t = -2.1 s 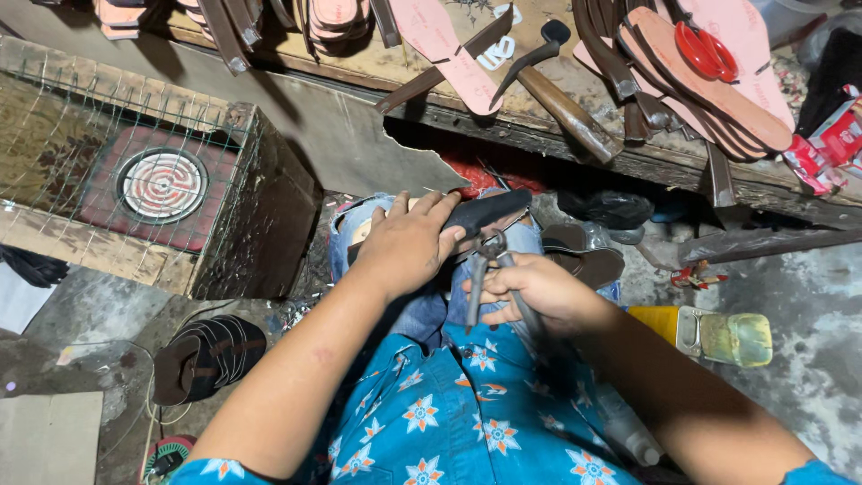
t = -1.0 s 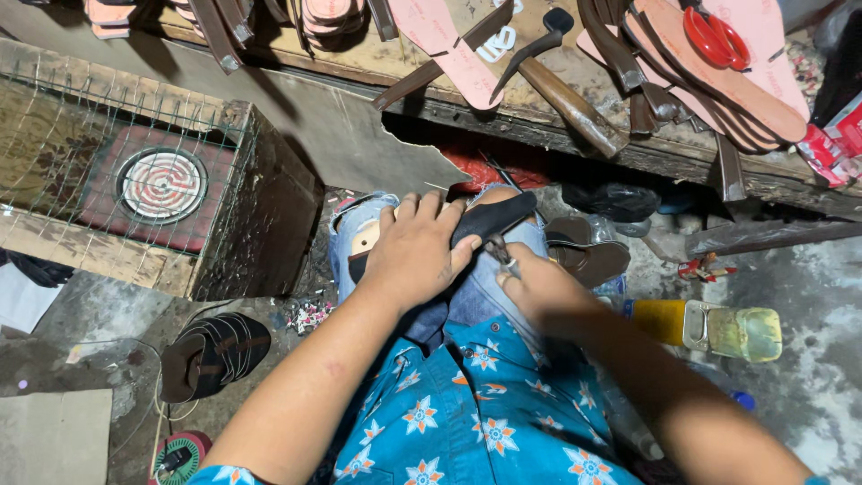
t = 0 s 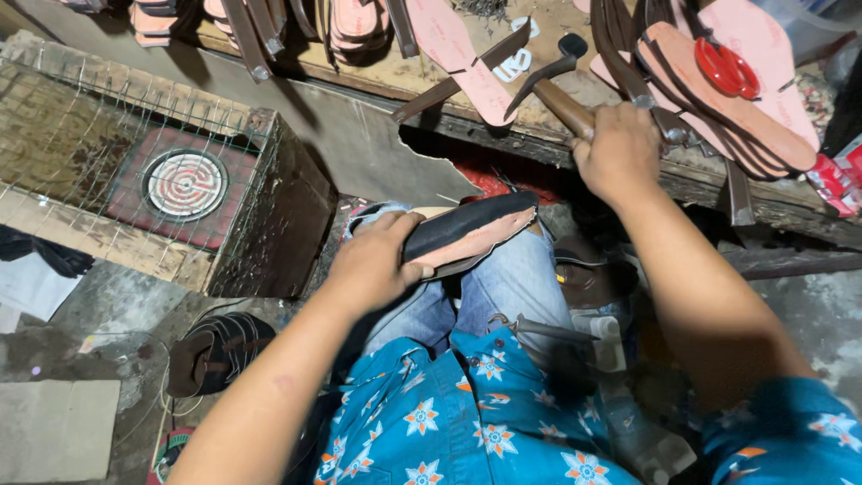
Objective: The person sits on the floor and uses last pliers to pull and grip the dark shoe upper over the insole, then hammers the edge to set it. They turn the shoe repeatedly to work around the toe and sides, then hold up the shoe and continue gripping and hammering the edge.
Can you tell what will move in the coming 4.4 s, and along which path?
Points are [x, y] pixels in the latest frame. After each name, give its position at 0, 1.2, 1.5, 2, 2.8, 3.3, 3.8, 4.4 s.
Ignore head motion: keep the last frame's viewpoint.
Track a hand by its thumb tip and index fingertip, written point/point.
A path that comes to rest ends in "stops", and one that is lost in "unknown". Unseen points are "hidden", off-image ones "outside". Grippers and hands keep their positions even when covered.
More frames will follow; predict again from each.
black shoe on wooden last: [451, 238] [452, 246] [451, 244] [450, 242] [450, 234] [447, 238] [444, 243] [471, 212]
wooden-handled cobbler's hammer: [566, 108] [485, 268] [473, 265] [545, 236] [538, 239] [470, 230] [583, 114] [589, 128]
left hand: [429, 275]/[423, 217] [424, 267]/[430, 223] [425, 265]/[423, 220] [422, 262]/[428, 223] [393, 245]/[390, 219] [391, 252]/[381, 222] [386, 260]/[365, 217] [480, 220]/[420, 142]
right hand: [567, 142]/[593, 114] [490, 290]/[504, 263] [476, 292]/[491, 268] [543, 271]/[554, 263] [539, 256]/[556, 245] [475, 251]/[492, 232] [578, 155]/[605, 115] [506, 213]/[498, 188]

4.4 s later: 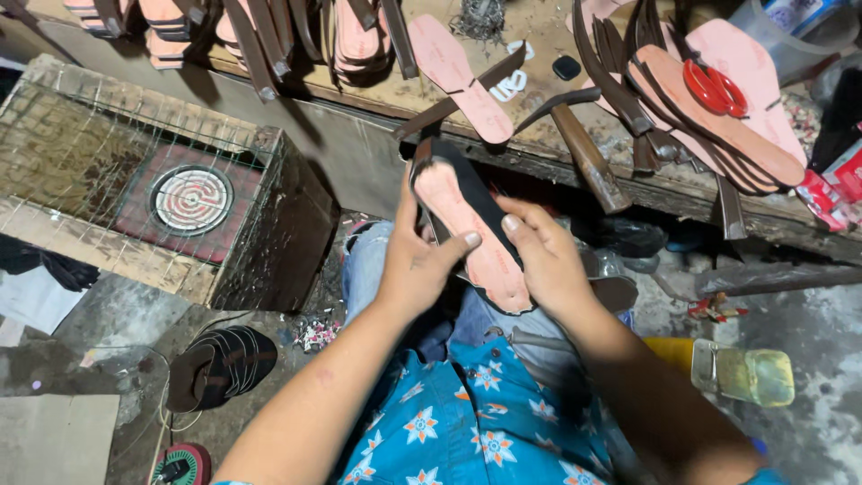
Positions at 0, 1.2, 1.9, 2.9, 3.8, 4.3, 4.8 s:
black shoe on wooden last: [469, 226] [444, 265] [449, 260] [453, 262] [447, 261] [441, 261] [433, 268]
metal lasting pliers: [532, 341] [513, 292] [507, 283] [503, 280] [498, 280] [459, 315] [454, 305]
left hand: [477, 235]/[419, 159] [476, 290]/[484, 257] [470, 271]/[475, 243] [485, 262]/[475, 242] [440, 289]/[435, 243] [417, 295]/[416, 254] [403, 306]/[409, 257]
right hand: [502, 228]/[495, 204] [518, 313]/[528, 297] [515, 300]/[520, 279] [517, 303]/[528, 295] [497, 300]/[507, 281] [449, 323]/[436, 311] [448, 325]/[444, 294]

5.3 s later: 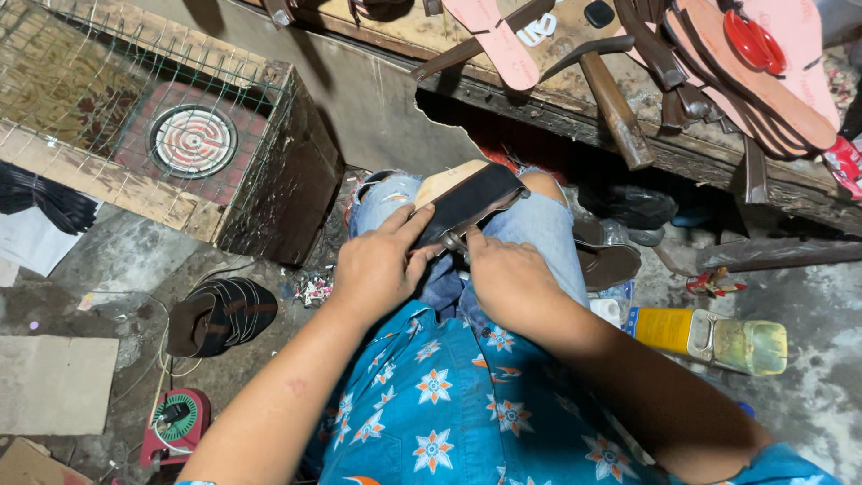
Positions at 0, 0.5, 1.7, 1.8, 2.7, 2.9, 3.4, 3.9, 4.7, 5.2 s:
metal lasting pliers: [461, 248] [462, 260] [452, 241] [452, 243] [470, 281] [467, 257] [456, 249] [458, 243] stops
left hand: [434, 253]/[429, 208] [433, 265]/[438, 214] [423, 238]/[430, 202] [423, 241]/[431, 204] [424, 233]/[438, 200] [428, 233]/[444, 200] [429, 241]/[443, 207] [435, 232]/[444, 198] [441, 226]/[445, 188] [443, 228]/[445, 188]
right hand: [488, 273]/[478, 233] [482, 284]/[479, 255] [480, 267]/[468, 229] [479, 268]/[468, 234] [493, 289]/[487, 273] [493, 275]/[478, 236] [481, 270]/[478, 258] [487, 268]/[483, 250] [490, 257]/[486, 241] [493, 253]/[494, 244]

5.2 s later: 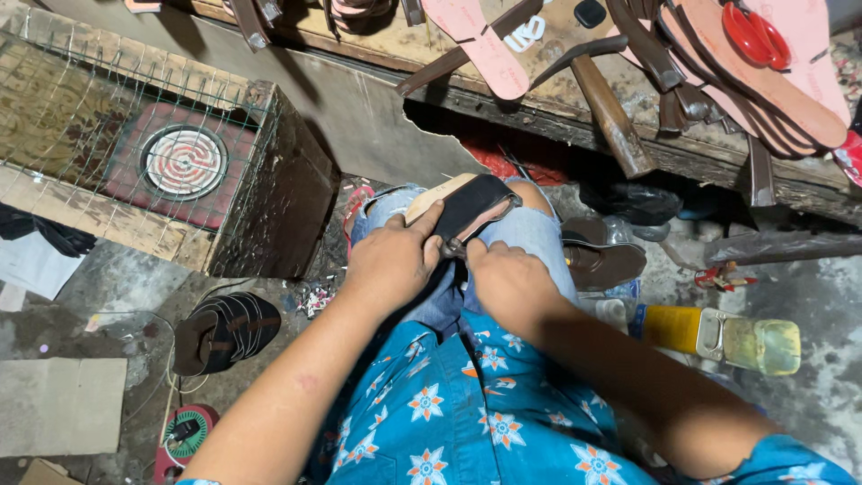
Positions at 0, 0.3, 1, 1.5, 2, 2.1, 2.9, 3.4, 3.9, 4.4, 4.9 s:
black shoe on wooden last: [444, 220] [445, 220] [449, 217] [449, 217] [450, 216] [451, 216] [452, 221] [450, 219] [451, 220] [454, 221] [434, 235]
metal lasting pliers: [459, 251] [461, 248] [468, 246] [478, 244] [486, 275] [482, 273] [469, 248] [473, 237] [494, 273] [520, 338] [520, 338]
wooden-handled cobbler's hammer: [605, 104] [605, 104] [605, 104] [605, 104] [605, 104] [605, 104] [605, 104] [605, 104] [605, 104] [605, 104] [600, 86]
left hand: [437, 244]/[437, 202] [439, 242]/[436, 203] [443, 239]/[433, 203] [445, 235]/[433, 203] [445, 234]/[430, 199] [447, 235]/[432, 198] [447, 237]/[430, 204] [456, 231]/[427, 222] [455, 231]/[424, 219] [467, 235]/[428, 228] [401, 274]/[390, 255]
right hand: [490, 264]/[491, 255] [494, 262]/[495, 253] [497, 262]/[498, 247] [487, 262]/[497, 250] [476, 275]/[469, 276] [472, 275]/[465, 271] [495, 279]/[492, 253] [497, 262]/[496, 243] [519, 294]/[510, 263] [551, 245]/[558, 197] [605, 126]/[624, 90]

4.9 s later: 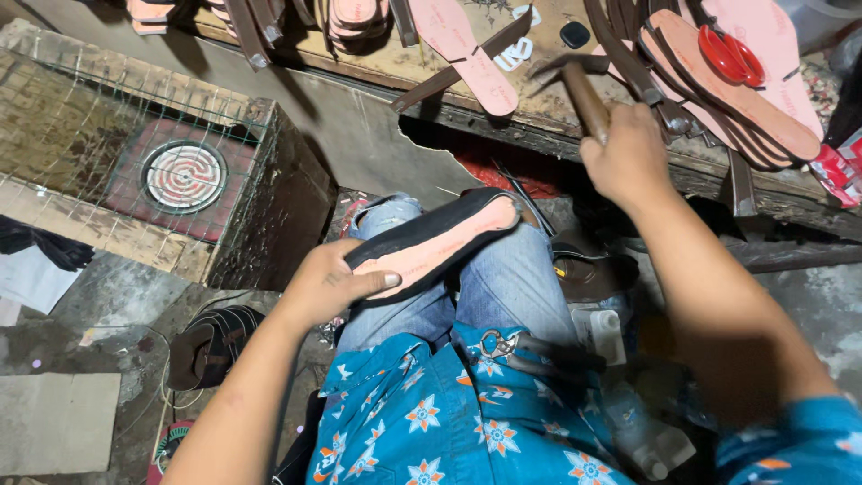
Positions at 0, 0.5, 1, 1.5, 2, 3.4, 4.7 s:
black shoe on wooden last: [428, 247] [439, 262] [439, 258] [437, 255] [433, 255] [420, 229] [433, 232]
wooden-handled cobbler's hammer: [586, 104] [535, 243] [522, 268] [471, 269] [457, 266] [433, 268] [519, 196]
left hand: [396, 285]/[386, 267] [400, 287]/[397, 274] [402, 283]/[398, 273] [402, 279]/[400, 271] [398, 282]/[395, 271] [397, 263]/[380, 234] [401, 286]/[378, 247]
right hand: [592, 141]/[610, 107] [534, 279]/[549, 253] [526, 284]/[540, 251] [474, 291]/[493, 262] [470, 300]/[492, 279] [441, 286]/[443, 247] [529, 234]/[534, 180]

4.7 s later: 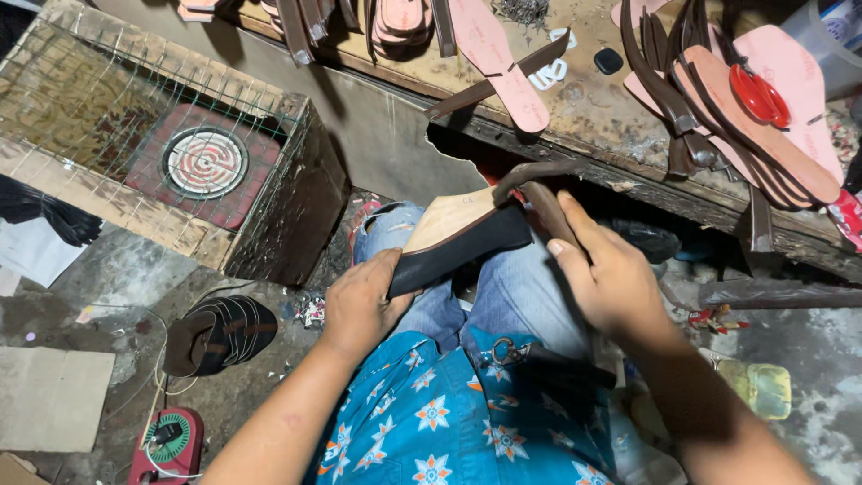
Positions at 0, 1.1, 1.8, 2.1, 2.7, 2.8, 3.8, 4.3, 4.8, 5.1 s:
black shoe on wooden last: [455, 240] [446, 250] [413, 261] [410, 257] [407, 246] [408, 245] [400, 260] [426, 276] [428, 284] [424, 290]
wooden-handled cobbler's hammer: [548, 213] [624, 148] stops
left hand: [419, 290]/[401, 250] [403, 303]/[422, 284] [377, 220]/[431, 221] [370, 218]/[423, 218] [365, 217]/[418, 216] [366, 218]/[419, 217] [364, 242]/[417, 230] [393, 265]/[443, 237] [394, 254]/[461, 263] [387, 262]/[448, 256]
right hand: [553, 250]/[561, 198] [558, 178]/[558, 155] [491, 283]/[489, 270] [502, 321]/[502, 318] [508, 342]/[519, 350] [508, 340]/[519, 349] [529, 369]/[543, 334] [518, 355]/[531, 277] [414, 235]/[412, 180] [408, 235]/[405, 199]

